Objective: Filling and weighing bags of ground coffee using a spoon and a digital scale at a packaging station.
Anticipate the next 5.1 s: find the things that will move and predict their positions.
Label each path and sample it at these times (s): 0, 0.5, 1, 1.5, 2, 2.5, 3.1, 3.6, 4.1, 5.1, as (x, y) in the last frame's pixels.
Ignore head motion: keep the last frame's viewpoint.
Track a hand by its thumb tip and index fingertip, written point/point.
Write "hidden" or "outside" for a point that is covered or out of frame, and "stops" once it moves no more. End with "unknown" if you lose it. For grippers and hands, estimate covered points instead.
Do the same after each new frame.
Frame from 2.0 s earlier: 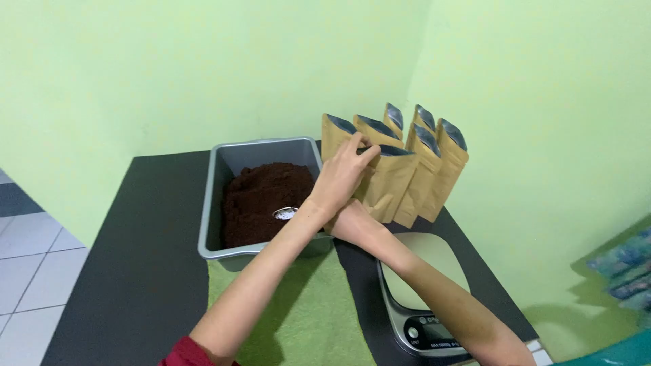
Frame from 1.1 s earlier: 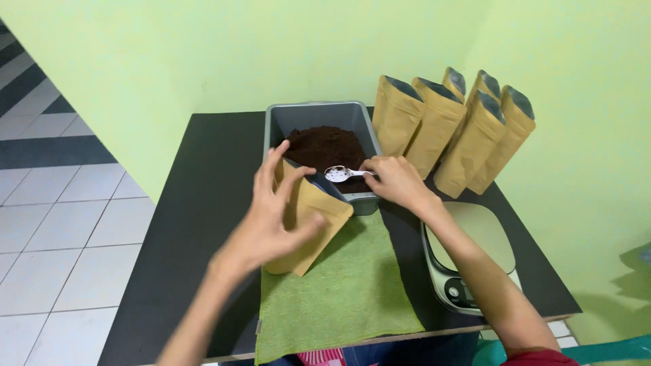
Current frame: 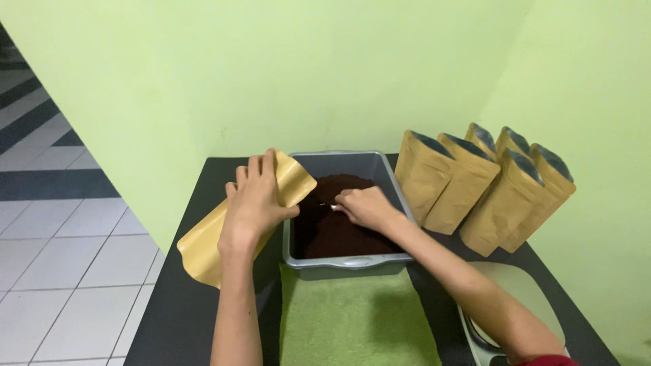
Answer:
brown kraft paper pouch: (242, 219) (255, 219) (250, 221) (254, 218) (257, 224) (256, 228) (257, 225) (271, 222) stops
small white plastic spoon: (335, 207) (344, 200) (340, 209) (350, 195) (367, 208) (349, 223) (376, 199) (350, 198) (353, 174) (370, 211)
left hand: (295, 217)/(271, 152) (306, 220)/(282, 158) (301, 220)/(273, 161) (304, 217)/(274, 159) (307, 230)/(291, 169) (304, 240)/(300, 181) (303, 241)/(304, 184) (317, 238)/(320, 179) (311, 229)/(295, 166) (316, 239)/(313, 177)
right hand: (339, 207)/(339, 205) (360, 197)/(363, 199) (354, 204)/(356, 208) (367, 198)/(367, 200) (383, 209)/(384, 211) (351, 219)/(353, 225) (386, 196)/(389, 210) (356, 192)/(360, 207) (380, 175)/(378, 175) (382, 208)/(382, 218)

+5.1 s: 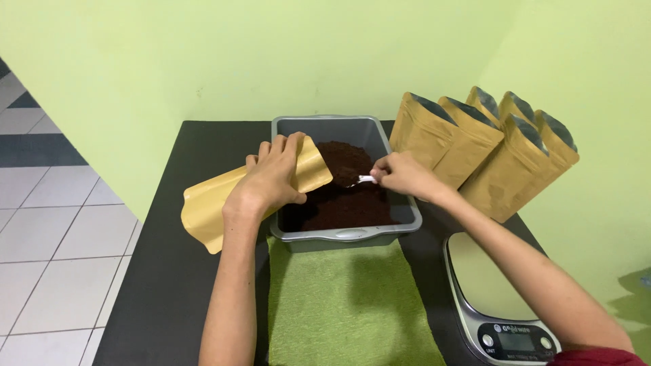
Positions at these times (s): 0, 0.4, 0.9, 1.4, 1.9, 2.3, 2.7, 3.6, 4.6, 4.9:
small white plastic spoon: (363, 179) (372, 156) (327, 155) (360, 164) (344, 187) (365, 175) (350, 158) (347, 164) (371, 166) (353, 159)
left hand: (305, 210)/(301, 141) (306, 210)/(304, 143) (309, 204)/(300, 134) (304, 204)/(288, 133) (306, 207)/(296, 137) (304, 210)/(300, 141) (308, 208)/(304, 141) (309, 206)/(300, 136) (307, 209)/(306, 143) (309, 208)/(307, 142)
right hand: (376, 176)/(375, 187) (389, 152)/(389, 166) (327, 154)/(327, 150) (383, 167)/(379, 166) (352, 183)/(354, 188) (379, 174)/(378, 182) (365, 154)/(363, 165) (371, 171)/(366, 164) (384, 165)/(386, 175) (364, 153)/(366, 166)

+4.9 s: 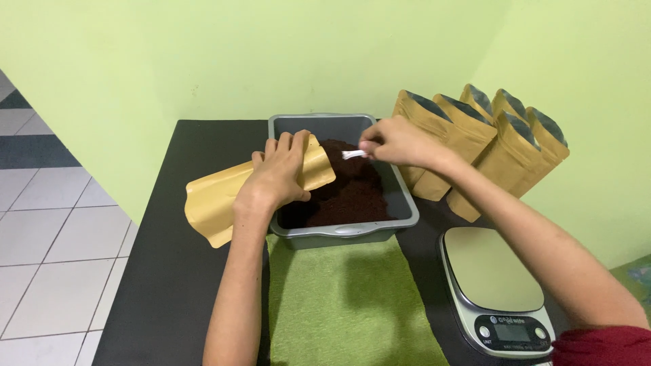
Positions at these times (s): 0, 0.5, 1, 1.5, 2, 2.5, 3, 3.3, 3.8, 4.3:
small white plastic spoon: (351, 155) (337, 143) (356, 190) (345, 189) (374, 161) (333, 152) (359, 149) (342, 199) (354, 192) (352, 187)
right hand: (363, 149)/(364, 161) (360, 143)/(360, 143) (372, 191)/(375, 191) (352, 185)/(353, 189) (391, 161)/(390, 169) (335, 157)/(331, 162) (385, 155)/(385, 155) (362, 195)/(361, 195) (374, 195)/(372, 194) (363, 182)/(367, 192)

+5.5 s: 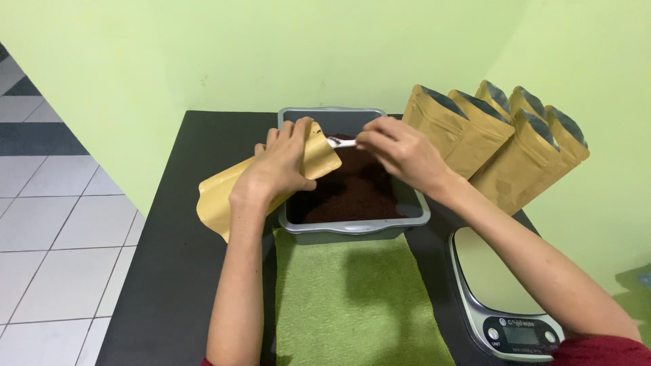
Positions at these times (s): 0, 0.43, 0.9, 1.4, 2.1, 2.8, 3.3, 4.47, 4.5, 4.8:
brown kraft paper pouch: (267, 180) (269, 154) (260, 131) (276, 135) (291, 168) (275, 176) (276, 176) (270, 148) (269, 146) (338, 198)
small white plastic spoon: (344, 142) (362, 149) (356, 164) (338, 176) (355, 190) (384, 165) (361, 158) (367, 192) (369, 197) (381, 206)
left hand: (315, 193)/(308, 124) (299, 155)/(270, 92) (286, 121)/(234, 54) (302, 138)/(272, 67) (332, 188)/(340, 116) (314, 200)/(323, 129) (318, 201)/(326, 131) (290, 140)/(257, 71) (289, 134)/(250, 63) (370, 181)/(294, 108)
right hand: (362, 145)/(360, 144) (385, 155)/(386, 153) (380, 164)/(378, 169) (361, 175)/(357, 179) (361, 183)/(364, 186) (398, 161)/(403, 170) (370, 149)/(375, 160) (391, 191)/(388, 189) (388, 195)/(385, 194) (414, 213)/(396, 202)

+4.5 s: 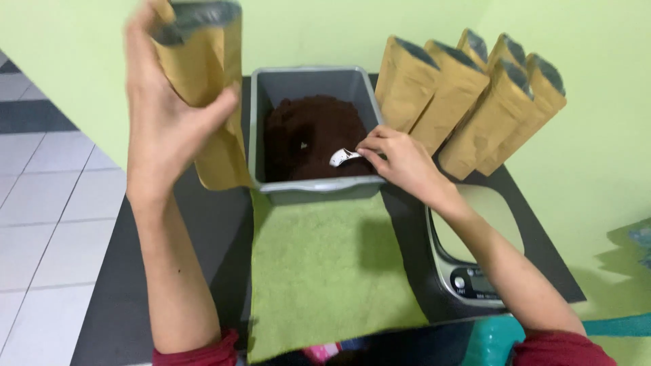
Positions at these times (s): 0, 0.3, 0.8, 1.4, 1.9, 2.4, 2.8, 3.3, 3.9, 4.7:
brown kraft paper pouch: (209, 95) (277, 142) (343, 225) (363, 221) (351, 219) (365, 226) (352, 254) (354, 256) (339, 237) (334, 238)
left hand: (230, 82)/(170, 1) (313, 127)/(214, 47) (326, 247)/(290, 205) (335, 253)/(332, 231) (317, 259)/(317, 242) (328, 269)/(331, 263) (324, 275)/(329, 269) (325, 276)/(329, 272) (308, 266)/(308, 277) (305, 271)/(305, 286)
right hand: (360, 151)/(359, 150) (375, 165)/(361, 155) (363, 261)/(368, 246) (381, 245)/(379, 246) (375, 247)/(373, 234) (407, 250)/(416, 273) (531, 285)/(513, 273) (532, 298)/(508, 283) (386, 260)/(382, 250) (396, 255)/(388, 258)

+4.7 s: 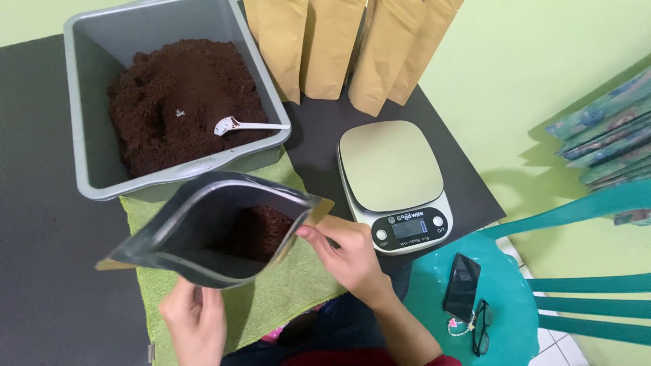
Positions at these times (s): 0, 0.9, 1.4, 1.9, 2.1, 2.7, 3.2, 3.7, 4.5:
brown kraft paper pouch: (222, 234) (299, 190) (437, 107) (440, 109) (440, 109) (440, 109) (440, 109) (441, 84) outside
small white plastic spoon: (244, 125) (244, 125) (244, 125) (244, 125) (244, 125) (244, 125) (244, 125) (244, 125) (225, 129)
left hand: (210, 273)/(214, 289) (218, 264)/(225, 238) (223, 260)/(235, 240) (225, 267)/(237, 255) (221, 266)/(235, 253) (217, 267)/(229, 256) (205, 275)/(221, 259) (282, 270)/(237, 197) (94, 60)/outside
right hand: (301, 233)/(296, 237) (341, 223)/(329, 218) (444, 149)/(437, 167) (304, 282)/(303, 260) (284, 265)/(280, 253) (282, 274)/(276, 263) (462, 200)/(488, 190) (449, 141)/(439, 167) (233, 126)/(247, 118)

